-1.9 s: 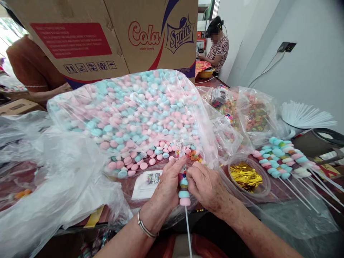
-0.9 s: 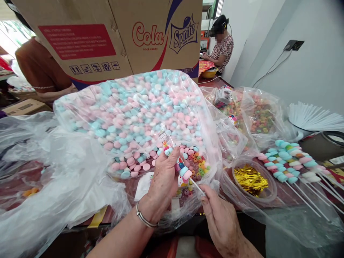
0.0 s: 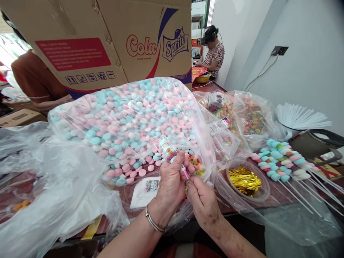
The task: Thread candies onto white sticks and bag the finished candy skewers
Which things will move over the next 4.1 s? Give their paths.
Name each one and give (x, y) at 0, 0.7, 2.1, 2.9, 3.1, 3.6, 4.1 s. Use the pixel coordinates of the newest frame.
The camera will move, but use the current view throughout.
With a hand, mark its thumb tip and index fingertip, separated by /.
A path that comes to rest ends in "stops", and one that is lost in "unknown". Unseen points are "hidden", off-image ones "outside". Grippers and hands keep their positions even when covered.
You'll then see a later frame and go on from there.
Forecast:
pastel candy skewer: (175, 159) (197, 165) (197, 157) (187, 153) (188, 152) (198, 156) (197, 165)
clear printed candy wrapper: (171, 153) (200, 161) (201, 151) (190, 146) (190, 146) (201, 152) (201, 162)
gold twist tie: hidden hidden hidden hidden (246, 163) (241, 158) (184, 169)
left hand: (186, 152)/(187, 161) (198, 179)/(190, 195) (192, 165)/(188, 175) (184, 161)/(184, 170) (184, 162)/(184, 171) (190, 167)/(192, 176) (185, 174)/(187, 183)
right hand: (190, 182)/(183, 187) (204, 182)/(190, 174) (236, 167)/(234, 169) (243, 164)/(240, 167) (250, 164)/(247, 167) (245, 157)/(244, 154) (185, 171)/(189, 177)

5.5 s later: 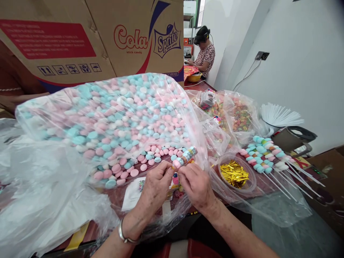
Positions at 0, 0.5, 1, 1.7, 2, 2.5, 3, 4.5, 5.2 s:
pastel candy skewer: (182, 160) hidden hidden (175, 152) (164, 154) (145, 155) (144, 152) hidden hidden
clear printed candy wrapper: (185, 158) hidden hidden (177, 152) (165, 151) (146, 150) (144, 148) hidden hidden
gold twist tie: (174, 168) hidden hidden hidden hidden (146, 164) (144, 164) hidden hidden
clear printed candy wrapper: (140, 188) (140, 188) (140, 188) (140, 188) (140, 188) (140, 188) (140, 188) (140, 188) (161, 185)
left hand: (175, 168)/(175, 176) (176, 169)/(174, 177) (176, 164)/(176, 175) (168, 158)/(170, 164) (161, 159)/(165, 166) (126, 145)/(158, 155) (102, 147)/(136, 149) unknown
right hand: (180, 174)/(175, 176) (181, 177)/(179, 175) (183, 163)/(182, 168) (177, 162)/(169, 155) (172, 160)/(172, 161) (153, 161)/(151, 164) (151, 160)/(153, 168) (158, 237)/(160, 250) (175, 208)/(169, 212)

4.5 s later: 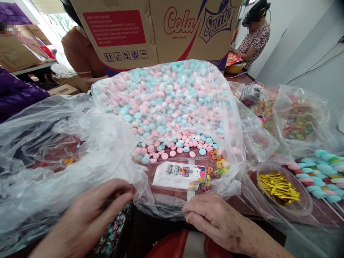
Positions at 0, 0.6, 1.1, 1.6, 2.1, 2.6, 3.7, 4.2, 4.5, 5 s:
pastel candy skewer with pink tip: (311, 186) (311, 186) (311, 186) (311, 186) (311, 186) (300, 178) (235, 180) (222, 180) (215, 170) (212, 159)
clear printed candy wrapper: (179, 173) (188, 171) (208, 167) (238, 179) (231, 171) (213, 165) (209, 172) (210, 177) (208, 164) (188, 139)
right hand: (189, 215)/(189, 226) (206, 196)/(199, 198) (218, 175)/(212, 174) (246, 176)/(243, 192) (335, 195)/(332, 203) outside/(334, 192) (281, 188)/(266, 184) (264, 187)/(253, 188) (243, 183)/(235, 186) (236, 181)/(228, 186)

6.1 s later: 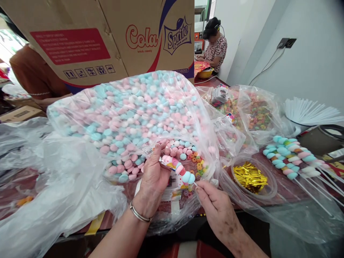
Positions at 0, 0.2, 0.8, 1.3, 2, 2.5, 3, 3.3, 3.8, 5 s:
pastel candy skewer with pink tip: (180, 169) (177, 174) (177, 173) (176, 172) (171, 177) (177, 170) (175, 174) (176, 172) (175, 173) (183, 168)
clear printed candy wrapper: (166, 161) (167, 161) (170, 163) (167, 159) (166, 162) (164, 153) (162, 158) (164, 158) (166, 158) (175, 157)
left hand: (161, 143)/(165, 145) (166, 145)/(169, 147) (167, 146)/(172, 150) (169, 150)/(169, 149) (166, 147)/(169, 152) (160, 150)/(164, 148) (168, 147)/(168, 151) (170, 147)/(171, 155) (175, 151)/(177, 159) (182, 154)/(187, 162)
right hand: (198, 189)/(195, 197) (192, 192)/(189, 204) (190, 192)/(185, 203) (196, 193)/(187, 186) (185, 203)/(179, 211) (191, 191)/(187, 202) (191, 195)/(185, 205) (199, 193)/(191, 185) (192, 194)/(184, 190) (190, 185)/(187, 195)

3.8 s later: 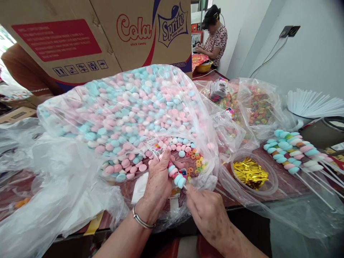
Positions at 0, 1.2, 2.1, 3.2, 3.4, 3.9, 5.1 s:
pastel candy skewer with pink tip: (173, 171) (180, 167) (176, 165) (196, 188) (200, 193) (194, 166) (192, 157)
clear printed candy wrapper: (163, 156) (172, 155) (171, 158) (195, 187) (200, 193) (197, 165) (195, 154)
left hand: (172, 149)/(174, 157) (179, 153)/(184, 160) (183, 150)/(180, 156) (201, 203)/(187, 213) (191, 199)/(193, 202) (181, 176)/(181, 184) (187, 170)/(184, 180)
right hand: (190, 192)/(182, 189) (188, 183)/(185, 194) (188, 183)/(186, 189) (201, 204)/(186, 188) (205, 197)/(203, 202) (244, 161)/(239, 164) (254, 160)/(246, 161)

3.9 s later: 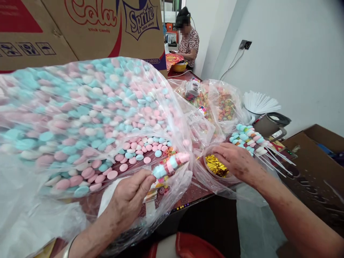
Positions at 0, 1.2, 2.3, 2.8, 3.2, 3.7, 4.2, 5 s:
pastel candy skewer with pink tip: (168, 167) (166, 158) (178, 162) (179, 161) (167, 155) (152, 147) (135, 138) outside
clear printed candy wrapper: (171, 165) (168, 154) (181, 159) (181, 158) (169, 152) (154, 143) (136, 134) outside
gold twist tie: hidden hidden (171, 180) (165, 169) (155, 165) (143, 160) (129, 154) (109, 183)
left hand: (154, 179)/(155, 188) (160, 172)/(158, 183) (169, 179)/(172, 187) (170, 171)/(167, 185) (166, 182)/(171, 190) (157, 181)/(155, 191) (130, 161)/(135, 163) outside/(41, 236)
right hand: (213, 155)/(210, 158) (221, 154)/(216, 155) (174, 177)/(176, 180) (175, 180)/(171, 181) (172, 186)/(169, 182) (161, 186)/(163, 187) (135, 152)/(137, 159) (115, 179)/(115, 189)

